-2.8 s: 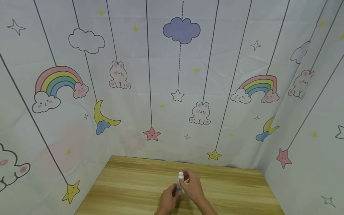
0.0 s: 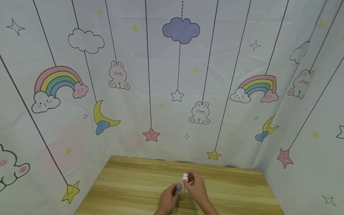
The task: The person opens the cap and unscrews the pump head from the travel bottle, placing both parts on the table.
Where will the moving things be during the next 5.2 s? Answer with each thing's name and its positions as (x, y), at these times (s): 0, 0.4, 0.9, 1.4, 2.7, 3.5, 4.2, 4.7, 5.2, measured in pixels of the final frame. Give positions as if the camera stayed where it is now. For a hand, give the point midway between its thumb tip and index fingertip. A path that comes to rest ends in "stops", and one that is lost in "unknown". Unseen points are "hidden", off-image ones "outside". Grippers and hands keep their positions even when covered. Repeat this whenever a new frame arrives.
white pump head: (185, 178) (186, 178) (187, 177) (188, 177) (190, 178) (191, 179) (192, 179) stops
right hand: (182, 175) (183, 175) (183, 174) (184, 175) (186, 176) (187, 176) (188, 176) stops

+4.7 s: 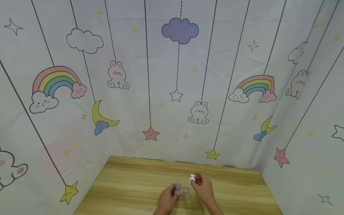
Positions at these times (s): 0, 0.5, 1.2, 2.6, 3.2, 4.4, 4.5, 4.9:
white pump head: (192, 179) (193, 178) (194, 178) (196, 181) (197, 183) (196, 189) stops
right hand: (189, 176) (190, 175) (190, 175) (193, 178) (193, 181) (192, 186) stops

